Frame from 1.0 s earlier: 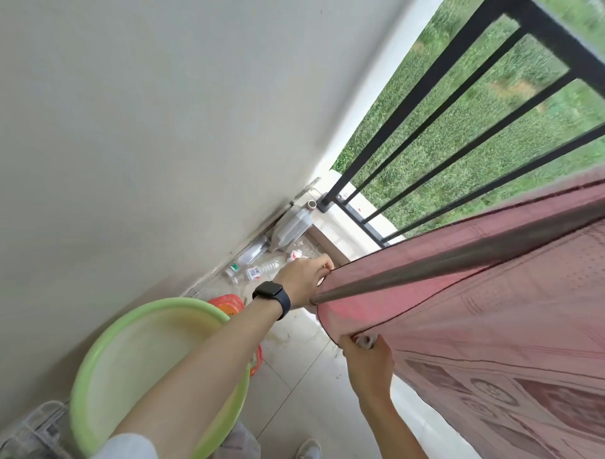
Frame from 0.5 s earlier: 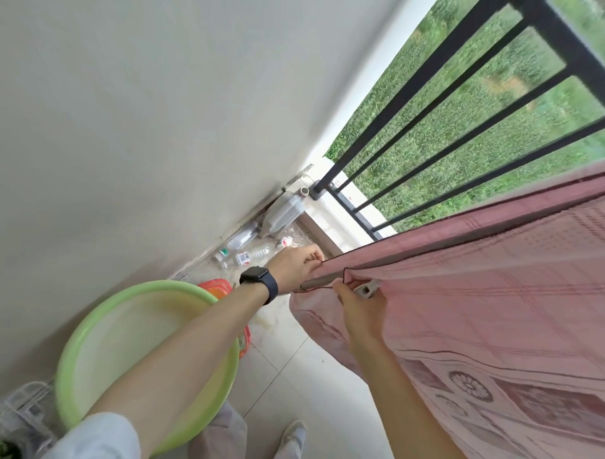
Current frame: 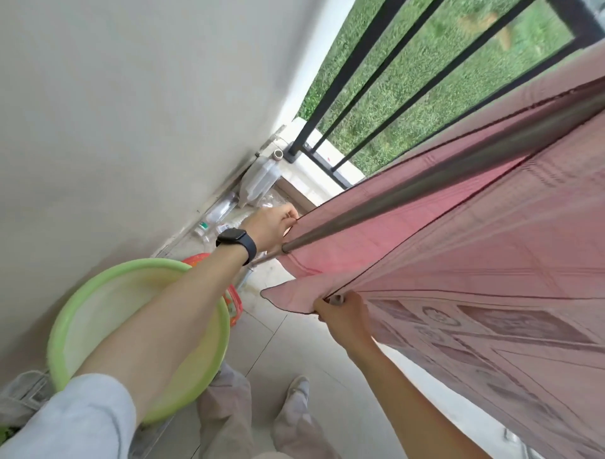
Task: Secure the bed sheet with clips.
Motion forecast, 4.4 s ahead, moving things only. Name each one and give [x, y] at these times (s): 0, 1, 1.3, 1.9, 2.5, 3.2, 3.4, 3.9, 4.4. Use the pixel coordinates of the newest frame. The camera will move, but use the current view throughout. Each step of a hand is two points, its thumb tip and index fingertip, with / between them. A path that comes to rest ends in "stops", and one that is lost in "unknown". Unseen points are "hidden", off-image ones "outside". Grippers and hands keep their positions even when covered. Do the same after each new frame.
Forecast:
pink patterned bed sheet: [482, 265] [460, 257] [450, 263] [464, 238] [436, 235] [447, 234] [453, 244] outside outside
grey plastic clip: [336, 300] [324, 260] [306, 263] [274, 236] [285, 231] [295, 226] [293, 228] [293, 228] hidden
left hand: [293, 218]/[293, 222] [297, 261]/[296, 247] [298, 272]/[295, 259] [270, 242]/[265, 230] [271, 228]/[274, 223] [263, 230]/[278, 209] [251, 253]/[250, 226] [320, 361]/[313, 309] outside
right hand: [315, 304]/[326, 307] [314, 254]/[307, 266] [298, 251]/[283, 263] [318, 219]/[316, 216] [311, 216]/[302, 219] [298, 222]/[289, 212] [286, 232]/[284, 230] [414, 377]/[396, 349] outside

